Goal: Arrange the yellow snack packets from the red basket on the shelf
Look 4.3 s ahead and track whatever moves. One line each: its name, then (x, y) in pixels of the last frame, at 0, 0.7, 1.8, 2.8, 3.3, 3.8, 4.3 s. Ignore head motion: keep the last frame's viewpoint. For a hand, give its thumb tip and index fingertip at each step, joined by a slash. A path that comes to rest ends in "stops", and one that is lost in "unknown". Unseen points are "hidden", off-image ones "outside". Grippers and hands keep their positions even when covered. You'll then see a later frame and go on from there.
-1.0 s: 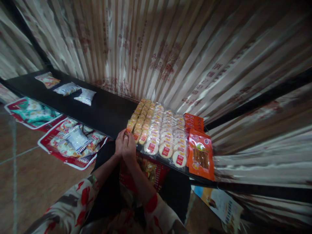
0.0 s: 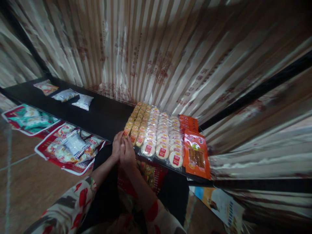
left hand: (123, 139)/(125, 133) (121, 133)/(123, 128) (128, 129)/(127, 123) (129, 175)/(132, 169) unknown
right hand: (124, 145)/(124, 138) (126, 137)/(124, 130) (136, 137)/(135, 131) (138, 175)/(134, 169) unknown

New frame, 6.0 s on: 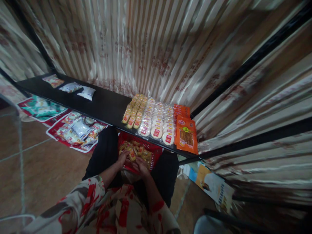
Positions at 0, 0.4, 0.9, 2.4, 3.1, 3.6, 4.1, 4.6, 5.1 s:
yellow snack packet with red label: (132, 155) (133, 155) (132, 153) (124, 136) (125, 136) (126, 133) (125, 127) (125, 119) (125, 118)
left hand: (129, 152)/(131, 152) (130, 152)/(131, 153) (132, 149)/(130, 150) (126, 137)/(126, 139) (124, 138)/(126, 138) (124, 135)/(126, 136) (127, 130)/(123, 131) (122, 123)/(122, 121) (120, 122)/(122, 120)
right hand: (135, 158)/(136, 158) (135, 158)/(135, 157) (134, 156)/(133, 157) (129, 144)/(128, 142) (131, 142)/(127, 141) (129, 141)/(128, 140) (126, 136)/(126, 133) (125, 127)/(127, 122) (125, 128)/(125, 122)

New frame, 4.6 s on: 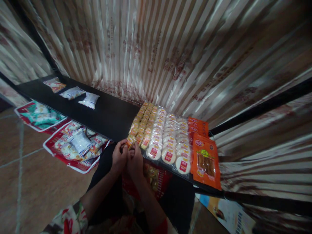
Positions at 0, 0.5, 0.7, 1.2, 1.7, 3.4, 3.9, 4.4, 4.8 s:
right hand: (130, 150)/(133, 142) (130, 149)/(130, 141) (130, 150)/(130, 142) (131, 148)/(129, 142) (135, 148)/(133, 141) (140, 148)/(141, 139) (139, 152)/(140, 144) (142, 146)/(141, 138) (146, 131)/(147, 125)

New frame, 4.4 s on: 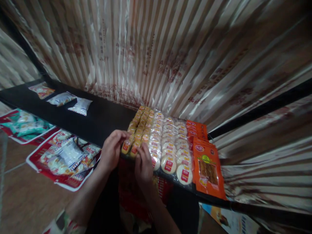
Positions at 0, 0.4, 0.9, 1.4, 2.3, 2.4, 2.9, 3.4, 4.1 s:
left hand: (118, 134)/(123, 131) (122, 125)/(129, 123) (122, 122)/(129, 120) (130, 120)/(135, 120) (133, 111)/(137, 112) (134, 111)/(139, 112) (119, 120)/(127, 118) (126, 146)/(124, 138) (124, 143)/(122, 134)
right hand: (139, 157)/(137, 148) (143, 140)/(143, 132) (141, 135)/(142, 128) (140, 132)/(142, 125) (145, 125)/(146, 119) (144, 125)/(145, 120) (147, 126)/(147, 119) (136, 161)/(136, 150) (131, 159)/(132, 148)

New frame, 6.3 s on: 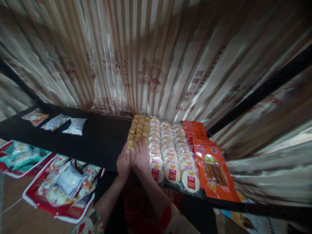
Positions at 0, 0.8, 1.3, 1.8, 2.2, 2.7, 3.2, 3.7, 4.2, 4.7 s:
left hand: (129, 151)/(129, 145) (126, 132)/(131, 130) (126, 126)/(131, 126) (127, 121)/(131, 121) (131, 118)/(135, 120) (127, 120)/(131, 120) (118, 136)/(119, 133) (124, 169)/(124, 161) (125, 169)/(121, 158) (127, 166)/(124, 155)
right hand: (133, 149)/(135, 142) (138, 141)/(139, 134) (140, 138)/(141, 132) (142, 132)/(144, 126) (143, 130)/(144, 124) (144, 129)/(145, 125) (146, 140)/(145, 135) (142, 171)/(141, 162) (143, 176)/(143, 165) (135, 171)/(135, 159)

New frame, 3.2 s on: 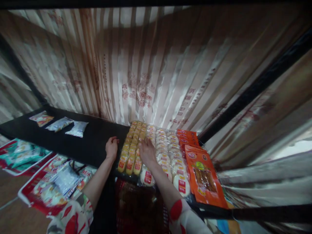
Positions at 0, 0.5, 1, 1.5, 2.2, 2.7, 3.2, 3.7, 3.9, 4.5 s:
left hand: (116, 140)/(117, 137) (119, 169)/(120, 162) (120, 170)/(118, 160) (122, 168)/(121, 158) (118, 159)/(116, 151) (123, 150)/(125, 145) (118, 136)/(124, 134) (121, 133)/(126, 132) (122, 128)/(127, 128) (127, 124)/(131, 125)
right hand: (141, 144)/(141, 139) (136, 172)/(135, 164) (137, 178)/(137, 168) (130, 173)/(130, 162) (129, 159)/(130, 150) (130, 153)/(132, 146) (133, 144)/(135, 138) (133, 141)/(135, 135) (136, 138)/(138, 132) (138, 135)/(139, 130)

